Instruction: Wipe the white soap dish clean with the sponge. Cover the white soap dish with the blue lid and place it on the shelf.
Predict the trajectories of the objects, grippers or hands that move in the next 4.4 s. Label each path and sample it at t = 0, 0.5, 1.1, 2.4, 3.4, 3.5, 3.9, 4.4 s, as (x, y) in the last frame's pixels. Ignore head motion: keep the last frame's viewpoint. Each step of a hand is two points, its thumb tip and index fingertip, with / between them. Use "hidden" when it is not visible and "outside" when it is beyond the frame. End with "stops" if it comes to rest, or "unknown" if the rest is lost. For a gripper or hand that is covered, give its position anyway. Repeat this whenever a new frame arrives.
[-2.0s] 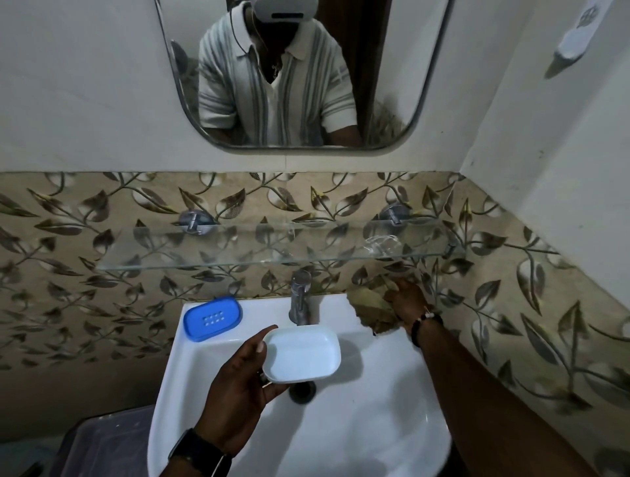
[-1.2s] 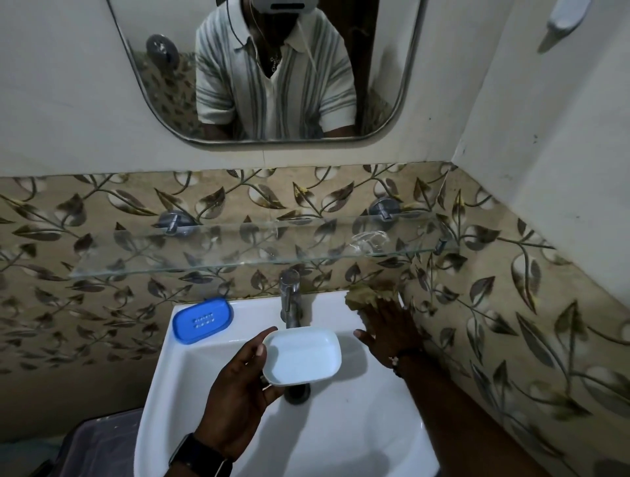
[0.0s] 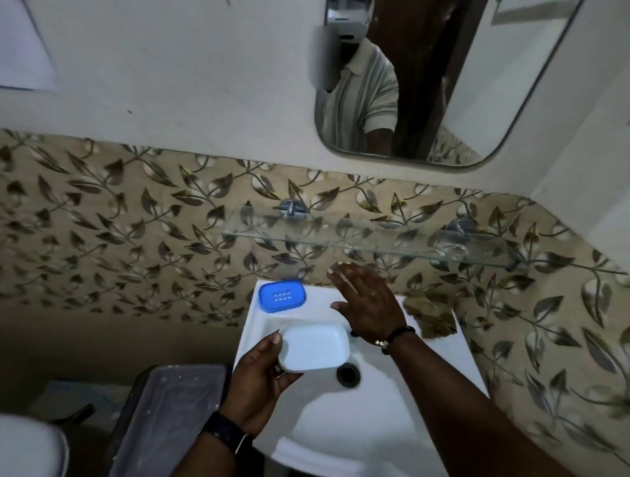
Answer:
white soap dish: (313, 346) (267, 359) (239, 357) (290, 328) (327, 291) (332, 292) (347, 287) (355, 294)
blue slotted lid: (282, 295) (282, 295) (282, 295) (319, 323) (330, 313) (334, 313) (346, 304) (352, 313)
left hand: (281, 337)/(292, 328) (232, 356)/(247, 348) (203, 354)/(219, 344) (278, 318)/(285, 305) (314, 317)/(305, 280) (318, 317)/(313, 280) (319, 299)/(327, 269) (316, 300)/(332, 271)
right hand: (334, 300)/(335, 272) (281, 314)/(279, 276) (286, 315)/(276, 297) (321, 295)/(310, 295) (340, 312)/(340, 271) (347, 314)/(347, 276) (369, 298)/(373, 270) (389, 299)/(384, 273)

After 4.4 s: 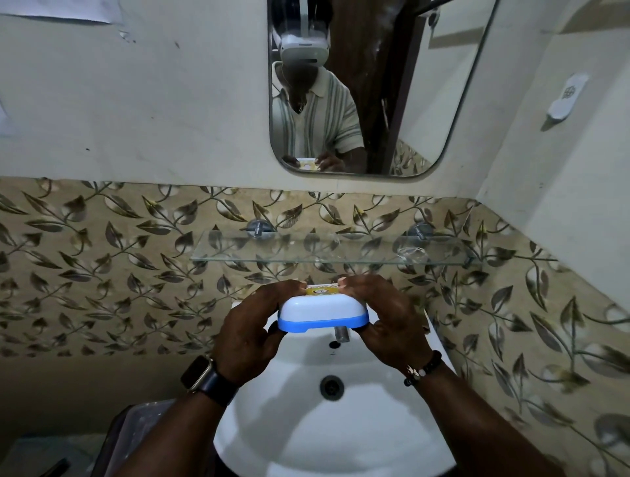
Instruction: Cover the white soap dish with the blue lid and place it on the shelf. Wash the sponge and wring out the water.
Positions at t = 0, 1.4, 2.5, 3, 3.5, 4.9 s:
white soap dish: (323, 305) (339, 230) (342, 235) (330, 233) stops
blue slotted lid: (323, 324) (340, 251) (344, 252) (328, 250) stops
olive-brown sponge cloth: (405, 316) (405, 316) (405, 316) (405, 316) (405, 316) (427, 328)
left hand: (284, 315)/(296, 285) (328, 245)/(323, 217) (342, 242)/(329, 214) (417, 268)/(400, 234) (437, 324)/(426, 300) (410, 332)/(415, 322)
right hand: (353, 306)/(344, 282) (355, 245)/(362, 226) (358, 244)/(365, 212) (425, 261)/(453, 229) (438, 321)/(462, 291) (445, 327)/(440, 314)

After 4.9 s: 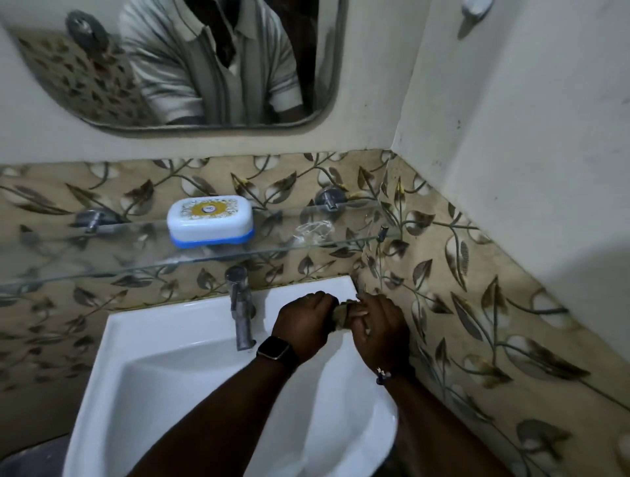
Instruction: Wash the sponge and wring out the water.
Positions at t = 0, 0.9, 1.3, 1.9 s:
olive-brown sponge cloth: (346, 314) outside outside outside
left hand: (325, 324)/(330, 312) outside outside outside
right hand: (364, 313)/(359, 298) outside outside outside/(10, 468)

